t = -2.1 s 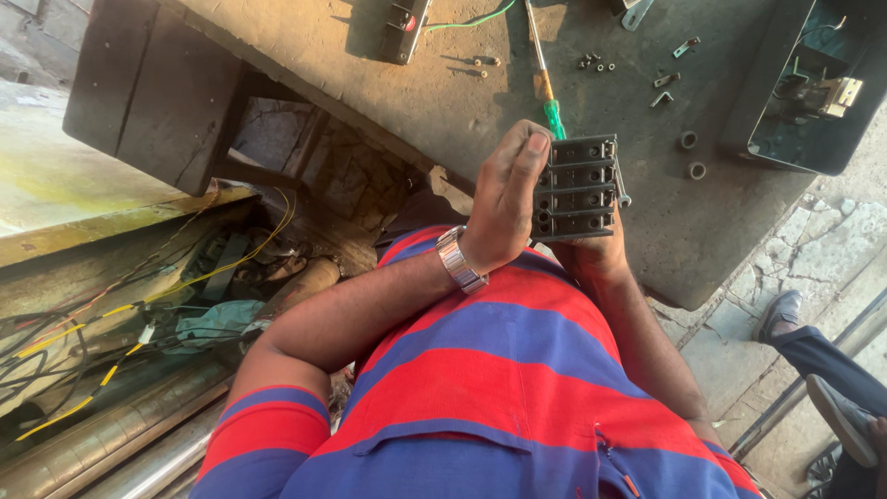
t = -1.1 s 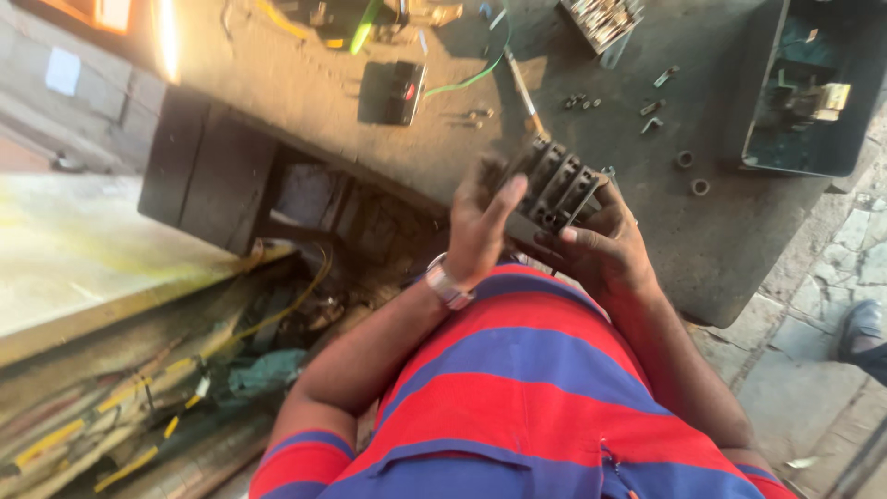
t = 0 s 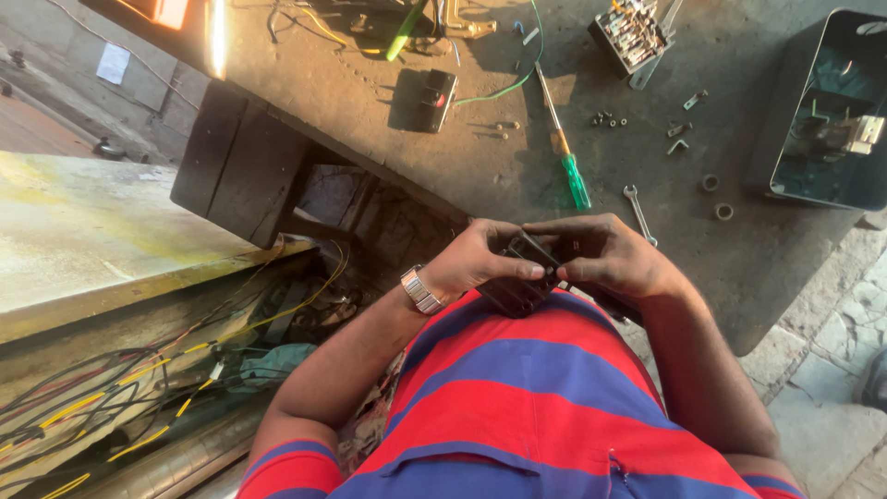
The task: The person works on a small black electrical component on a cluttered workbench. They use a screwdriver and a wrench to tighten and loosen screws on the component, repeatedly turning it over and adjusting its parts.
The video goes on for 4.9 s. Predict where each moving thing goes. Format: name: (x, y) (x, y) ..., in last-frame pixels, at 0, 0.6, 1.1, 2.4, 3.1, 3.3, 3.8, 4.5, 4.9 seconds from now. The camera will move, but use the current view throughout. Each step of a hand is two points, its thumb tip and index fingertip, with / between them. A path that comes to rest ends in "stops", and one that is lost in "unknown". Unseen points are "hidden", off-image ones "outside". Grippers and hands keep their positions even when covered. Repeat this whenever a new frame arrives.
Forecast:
black plastic terminal block: (520, 273) (531, 274) (532, 269) (419, 168) (422, 155) (426, 155) (433, 156) (466, 185) (469, 221)
left hand: (536, 272)/(548, 247) (548, 275)/(556, 260) (544, 256)/(540, 238) (422, 154)/(423, 131) (431, 142)/(432, 118) (434, 141)/(436, 117) (446, 157)/(448, 128) (470, 177)/(469, 156) (473, 201)/(466, 182)
right hand: (566, 282)/(527, 235) (573, 285)/(560, 238) (580, 255)/(573, 238) (492, 144)/(494, 140) (485, 165)/(488, 156) (479, 168)/(479, 153) (473, 177)/(474, 160) (526, 181)/(539, 155) (562, 194)/(586, 169)

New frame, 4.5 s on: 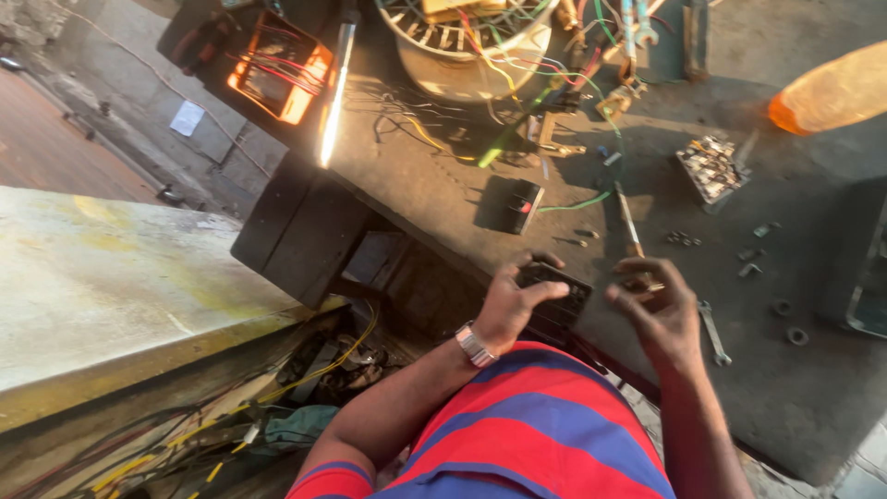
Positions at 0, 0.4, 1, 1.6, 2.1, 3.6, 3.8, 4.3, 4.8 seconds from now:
black plastic terminal block: (556, 295) (557, 330) (564, 369) (532, 351) (527, 352) (518, 369) (520, 369) (520, 366) (525, 354)
green-handled screwdriver: (633, 243) (633, 250) (725, 326) (723, 366) (698, 415) (609, 417) (618, 406) (605, 407) (602, 393)
left hand: (561, 289)/(559, 268) (563, 313)/(556, 293) (561, 348)/(552, 328) (533, 333)/(524, 309) (534, 335)/(523, 309) (523, 353)/(514, 331) (525, 353)/(516, 331) (525, 350)/(517, 329) (529, 341)/(519, 320)
right hand: (611, 295)/(624, 272) (639, 306)/(662, 285) (729, 326)/(743, 316) (741, 384)/(826, 376) (735, 445)/(847, 468) (628, 484)/(648, 467) (657, 458)/(669, 439) (664, 476)/(660, 445) (645, 430)/(642, 410)

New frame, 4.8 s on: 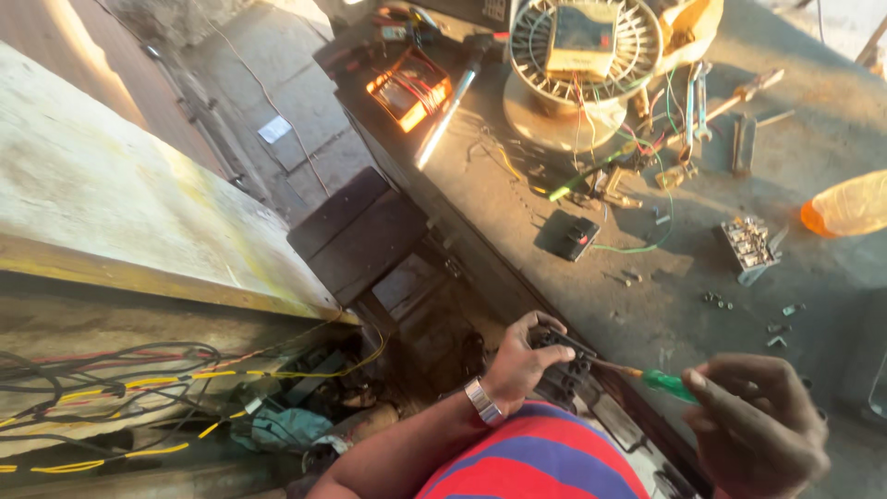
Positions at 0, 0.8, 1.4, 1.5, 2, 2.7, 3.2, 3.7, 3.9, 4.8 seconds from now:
black plastic terminal block: (561, 363) (561, 359) (558, 361) (559, 362) (555, 360) (587, 387) (599, 397) (579, 373) (565, 348) (535, 303)
green-handled screwdriver: (647, 377) (640, 367) (634, 364) (643, 365) (647, 359) (701, 400) (721, 420) (713, 374) (769, 334) (695, 323)
left hand: (569, 351)/(562, 331) (568, 348)/(560, 330) (567, 348)/(559, 329) (567, 347)/(558, 328) (566, 345)/(557, 326) (595, 369)/(582, 349) (608, 377)/(592, 359) (591, 355)/(571, 337) (579, 334)/(558, 315) (542, 292)/(527, 272)
right hand: (693, 390)/(694, 366) (684, 369)/(689, 345) (676, 377)/(686, 346) (670, 369)/(688, 337) (679, 367)/(687, 340) (719, 396)/(725, 379) (744, 416)/(737, 401) (709, 371)/(734, 338) (742, 344)/(767, 318) (684, 386)/(663, 362)

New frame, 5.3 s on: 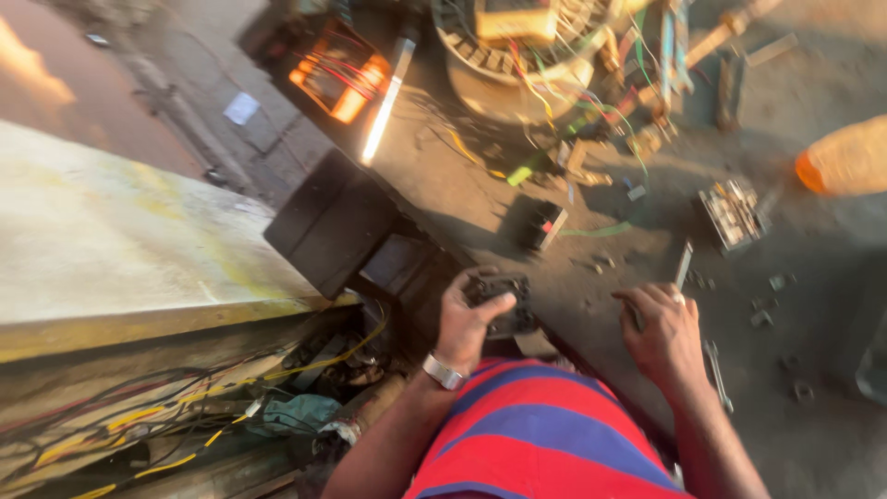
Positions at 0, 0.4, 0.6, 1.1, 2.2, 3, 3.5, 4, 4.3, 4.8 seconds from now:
black plastic terminal block: (502, 305) (514, 301) (515, 299) (521, 302) (550, 307) (574, 355) (589, 362) (596, 382) (593, 401) (598, 405)
left hand: (509, 299)/(497, 272) (519, 294)/(507, 269) (519, 292)/(507, 268) (525, 300)/(523, 276) (542, 288)/(543, 263) (591, 334)/(596, 312) (608, 342)/(614, 320) (617, 369)/(620, 346) (617, 391)/(618, 361) (619, 391)/(625, 365)
right hand: (624, 310)/(617, 296) (593, 277)/(590, 265) (580, 268)/(576, 255) (734, 301)/(727, 286) (666, 291)/(666, 280) (581, 331)/(574, 323) (580, 319)/(567, 301) (592, 351)/(577, 331) (600, 390)/(575, 367) (604, 391)/(590, 379)

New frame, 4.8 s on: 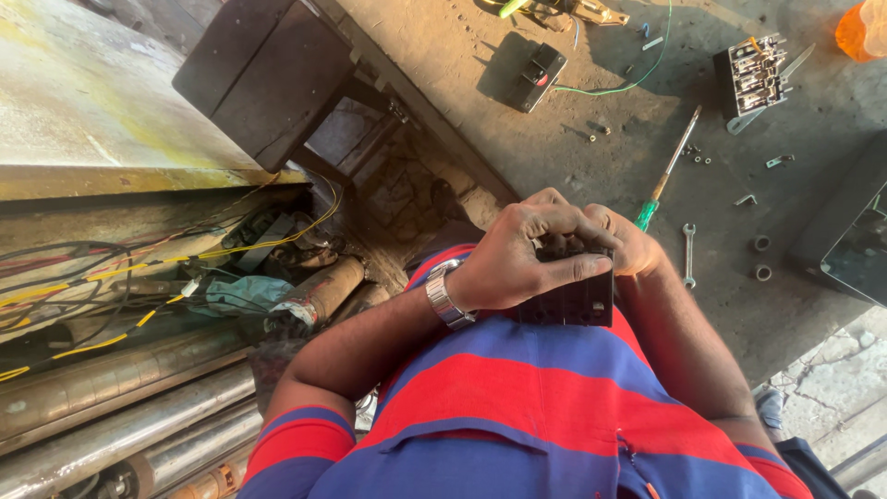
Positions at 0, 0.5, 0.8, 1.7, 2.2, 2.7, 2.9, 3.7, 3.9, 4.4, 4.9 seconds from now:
black plastic terminal block: (568, 283) (570, 284) (569, 289) (567, 293) (570, 290) (579, 290) (575, 288) (575, 287) (577, 288) (581, 276) (559, 250)
left hand: (601, 267)/(612, 238) (604, 267)/(605, 240) (603, 275)/(612, 250) (599, 279)/(608, 252) (605, 279)/(616, 253) (607, 274)/(616, 249) (605, 272)/(611, 244) (605, 267)/(613, 241) (602, 267)/(613, 237) (601, 260)/(610, 227) (571, 240)/(562, 210)
right hand: (572, 270)/(559, 258) (568, 266)/(553, 250) (576, 274)/(574, 263) (586, 275)/(569, 261) (604, 296)/(561, 247) (614, 291)/(576, 251) (607, 291)/(572, 250) (612, 287)/(584, 255) (626, 295)/(586, 248) (616, 303)/(591, 237) (587, 298)/(613, 216)

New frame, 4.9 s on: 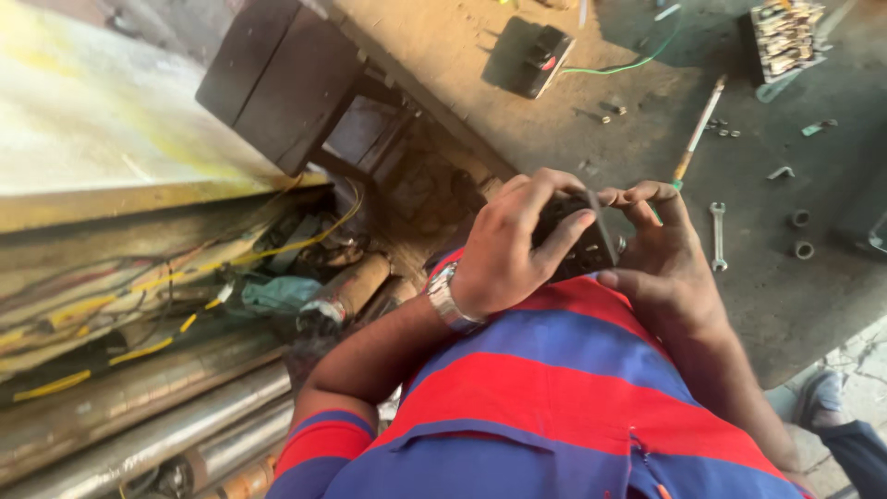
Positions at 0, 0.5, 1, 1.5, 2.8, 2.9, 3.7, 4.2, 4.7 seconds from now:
black plastic terminal block: (577, 236) (546, 249) (535, 259) (525, 246) (536, 220) (538, 220) (556, 219) stops
small metal screw: (604, 118) (604, 118) (604, 118) hidden (676, 190) (668, 185) (675, 190) (695, 182) hidden
left hand: (588, 224)/(576, 194) (545, 256)/(536, 203) (533, 271)/(548, 220) (536, 249)/(540, 217) (551, 215)/(553, 185) (552, 215)/(553, 186) (570, 214)/(570, 184) (573, 213)/(575, 183) (570, 221)/(575, 192)
right hand: (609, 283)/(632, 196) (576, 269)/(599, 220) (591, 233)/(606, 199) (599, 128)/(605, 122) (671, 190)/(665, 182) (665, 190)/(660, 180) (674, 190)/(676, 176) (697, 185)/(684, 170) (752, 196)/(753, 184)

